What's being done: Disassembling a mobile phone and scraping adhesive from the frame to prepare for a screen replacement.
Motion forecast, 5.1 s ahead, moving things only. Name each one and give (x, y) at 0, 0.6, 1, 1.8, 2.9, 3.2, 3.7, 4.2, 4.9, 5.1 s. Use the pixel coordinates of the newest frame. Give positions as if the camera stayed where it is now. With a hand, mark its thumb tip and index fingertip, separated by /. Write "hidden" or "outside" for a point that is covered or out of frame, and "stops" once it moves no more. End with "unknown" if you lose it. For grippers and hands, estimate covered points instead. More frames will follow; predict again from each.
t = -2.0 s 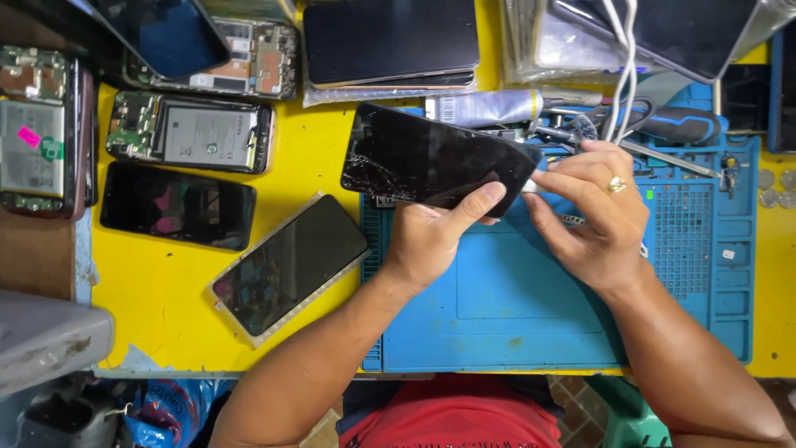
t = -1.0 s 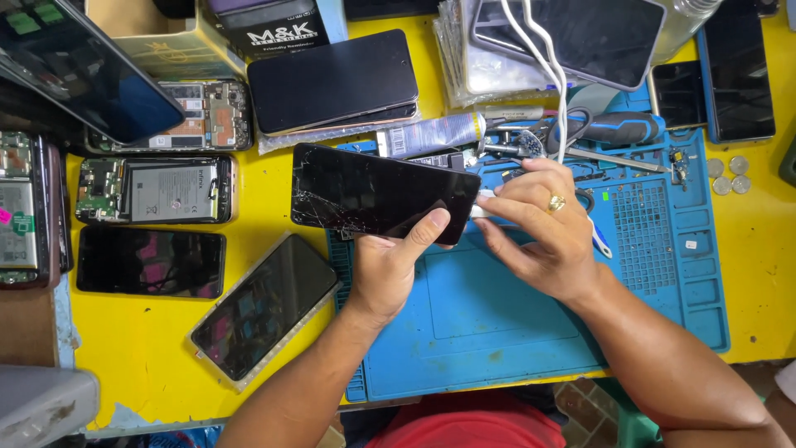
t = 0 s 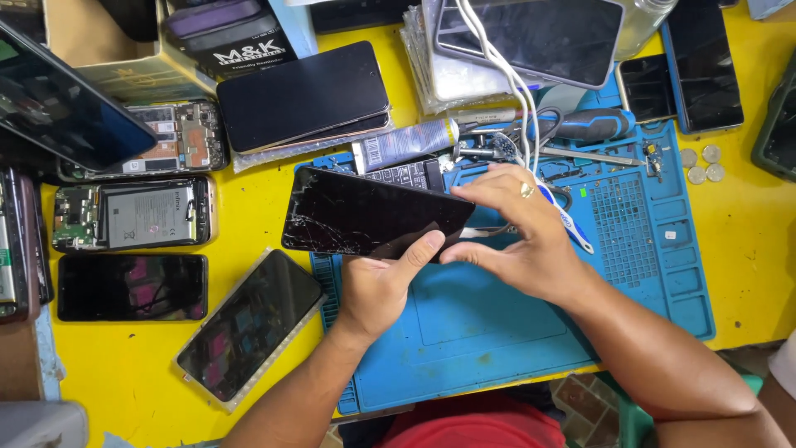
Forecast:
cracked Vivo phone: (377, 217) (375, 217) (353, 207) (368, 204) (373, 210) (374, 209) (392, 207) (369, 203) (379, 205) (337, 197)
white charging cable: (531, 131) (533, 124) (524, 123) (515, 107) (523, 125) (523, 121) (520, 118) (527, 125) (501, 139) (509, 131)
left hand: (441, 247)/(435, 235) (439, 241)/(434, 230) (416, 220)/(409, 194) (420, 225)/(421, 209) (427, 225)/(426, 221) (431, 225)/(429, 222) (439, 235)/(442, 225) (422, 224)/(421, 216) (428, 225)/(428, 214) (394, 209)/(379, 216)
right hand: (440, 250)/(457, 187) (503, 191)/(481, 199) (445, 250)/(437, 204) (456, 224)/(463, 212) (454, 231)/(454, 224) (454, 231)/(454, 224) (474, 220)/(469, 190) (455, 233)/(457, 220) (459, 235)/(462, 229) (488, 200)/(492, 200)

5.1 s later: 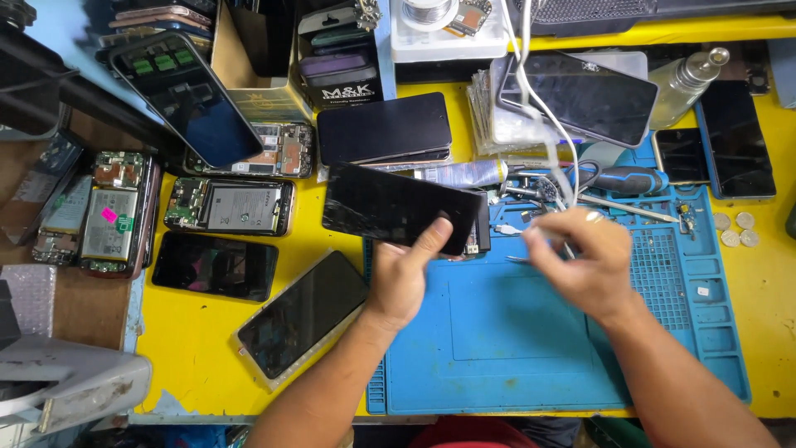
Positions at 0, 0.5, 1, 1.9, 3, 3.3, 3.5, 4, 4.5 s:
cracked Vivo phone: (402, 209) (298, 182) (480, 229) (420, 219) (237, 209) (273, 197) (266, 193) (294, 184) (396, 190)
black board with white printing: (470, 230) (470, 230) (470, 230) (470, 230) (470, 230) (412, 230) (415, 228) (382, 127) (385, 120)
left hand: (448, 225)/(434, 230) (359, 199)/(351, 183) (489, 272)/(493, 258) (428, 228)/(424, 221) (227, 211)/(221, 201) (244, 188)/(244, 183) (243, 197)/(238, 186) (272, 201)/(277, 174) (395, 205)/(410, 192)
right hand: (530, 229)/(534, 228) (698, 166)/(671, 159) (579, 220)/(575, 200) (517, 284)/(510, 262) (555, 213)/(556, 214) (438, 263)/(415, 215) (432, 261)/(408, 211) (395, 173)/(371, 131) (420, 249)/(409, 189)

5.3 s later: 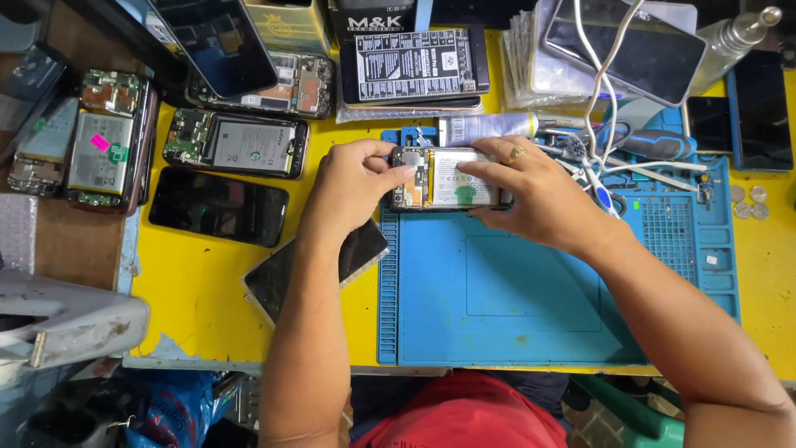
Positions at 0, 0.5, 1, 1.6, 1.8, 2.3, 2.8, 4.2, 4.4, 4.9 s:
phone screen in bubble wrap: (289, 274) (289, 274) (318, 279) (222, 309) (210, 307) (169, 317) (183, 302) (194, 300) (197, 303) (214, 300)
loose gray Infinix battery: (252, 146) (252, 146) (252, 146) (252, 146) (252, 146) (241, 154) (395, 74) (402, 74) stops
opened Infinix phone with green circuit board: (235, 143) (235, 143) (235, 143) (235, 143) (235, 143) (235, 143) (235, 143) (230, 148) (234, 152) (252, 158)
left hand: (408, 170)/(394, 151) (392, 182)/(376, 153) (325, 312)/(300, 249) (200, 341)/(227, 265) (190, 333)/(216, 270) (235, 342)/(214, 313) (237, 334)/(238, 319) (255, 327)/(244, 307) (289, 325)/(251, 293) (210, 278)/(214, 252)
right hand: (477, 209)/(464, 170) (473, 220)/(455, 175) (467, 229)/(452, 169) (426, 218)/(418, 176) (327, 204)/(310, 163) (255, 186)/(231, 133) (384, 114)/(384, 63) (270, 190)/(244, 121) (269, 202)/(251, 122) (292, 207)/(262, 123)

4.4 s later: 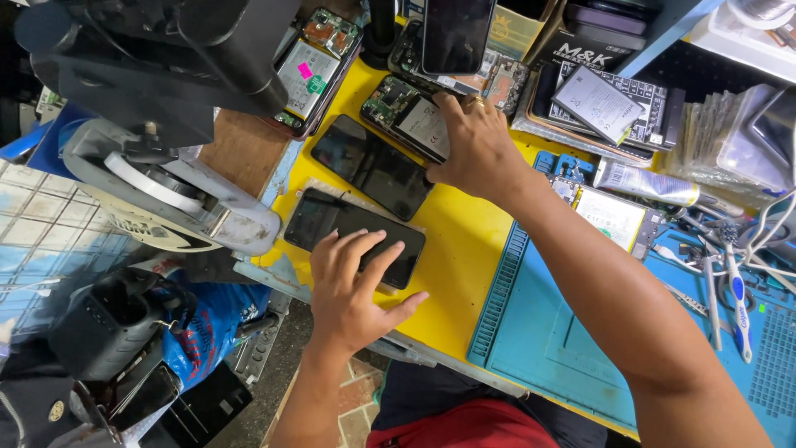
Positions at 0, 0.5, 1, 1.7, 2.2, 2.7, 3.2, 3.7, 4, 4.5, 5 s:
phone screen in bubble wrap: (354, 238) (370, 240) (370, 240) (363, 233) (354, 225) (364, 153) (370, 124) (365, 135) stops
opened Infinix phone with green circuit board: (414, 119) (435, 129) (503, 198) (489, 237) (506, 259) (466, 253) (442, 232) (446, 233) (449, 231) (451, 224) (558, 282)
black phone back housing: hidden hidden (488, 229) (472, 262) (491, 284) (453, 280) (433, 260) (443, 261) (445, 258) (447, 252) (468, 226)
black smartphone: (373, 167) (373, 167) (380, 155) (418, 157) stops
left hand: (419, 289)/(403, 247) (371, 220)/(387, 199) (372, 186)/(384, 148) (425, 275)/(448, 183) (366, 268)/(376, 197) (390, 181)/(352, 122) (418, 193)/(398, 132) (416, 268)/(422, 203) (418, 266)/(426, 201) (423, 255)/(428, 203) (474, 290)/(501, 235)
right hand: (425, 174)/(441, 99) (450, 185)/(461, 103) (527, 255)/(531, 168) (511, 292)/(517, 217) (526, 314)/(536, 244) (491, 300)/(484, 235) (468, 274)/(453, 205) (474, 271)/(455, 213) (491, 268)/(478, 224) (495, 250)/(492, 231) (618, 322)/(625, 295)

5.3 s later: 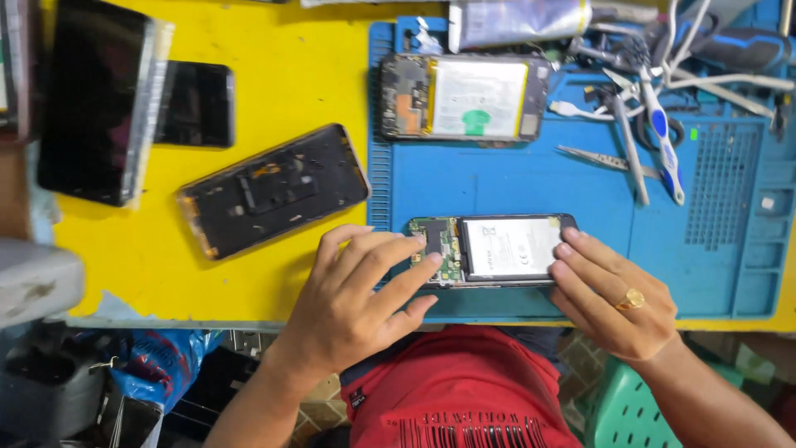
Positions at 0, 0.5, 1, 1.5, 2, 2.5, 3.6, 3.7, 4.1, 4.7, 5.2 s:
opened Infinix phone with green circuit board: (493, 251) (494, 253) (477, 254) (531, 136) (557, 177) (560, 188) (541, 218) (537, 219) (539, 212) (495, 178) (491, 191)
blue and white toothbrush: (660, 129) (660, 129) (660, 129) (660, 129) (660, 129) (660, 129) (660, 129) (660, 129) (660, 129) (654, 116) (721, 156)
left hand: (432, 288)/(431, 260) (459, 310)/(436, 303) (474, 273)/(485, 237) (522, 174)/(532, 149) (522, 214)/(530, 183) (528, 222)/(535, 182) (536, 238)/(547, 211) (528, 241)/(537, 217) (538, 231)/(554, 206) (494, 175)/(481, 189) (497, 189)/(484, 196)
right hand: (550, 283)/(556, 266) (548, 295)/(548, 275) (507, 353)/(515, 326) (558, 176)/(551, 124) (546, 208)/(537, 173) (537, 211)/(539, 185) (569, 239)/(547, 180) (568, 241)/(544, 181) (562, 243)/(544, 185) (659, 151)/(666, 119) (725, 162)/(714, 151)

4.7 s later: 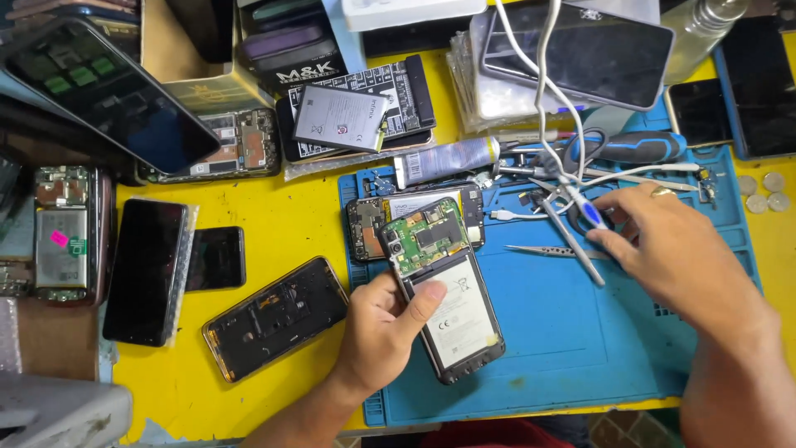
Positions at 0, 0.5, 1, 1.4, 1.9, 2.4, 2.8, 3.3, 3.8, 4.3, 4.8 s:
opened Infinix phone with green circuit board: (443, 290) (440, 303) (440, 292) (439, 294) (422, 280) (443, 330) (463, 371) (453, 355) (463, 369) (460, 365) (449, 368)
blue and white toothbrush: (587, 209) (662, 232) (552, 251) (555, 265) (515, 369) (626, 226) (626, 226) (626, 226) (626, 226) hidden hidden
left hand: (437, 290)/(436, 299) (439, 304)/(439, 305) (440, 304)/(440, 303) (430, 290)/(437, 294) (414, 271)/(420, 280) (431, 325)/(443, 308) (402, 414)/(398, 379) outside/(435, 422) outside/(446, 440) (436, 440)/(437, 438) (300, 368)/(302, 377)
right hand: (596, 239)/(598, 210) (660, 240)/(654, 229) (546, 270)/(526, 252) (552, 262)/(534, 248) (515, 358)/(497, 346) (506, 379)/(486, 341) (500, 415)/(487, 391) (489, 396)/(478, 374) (509, 431)/(505, 358) (510, 424)/(503, 341) (512, 370)/(495, 324)

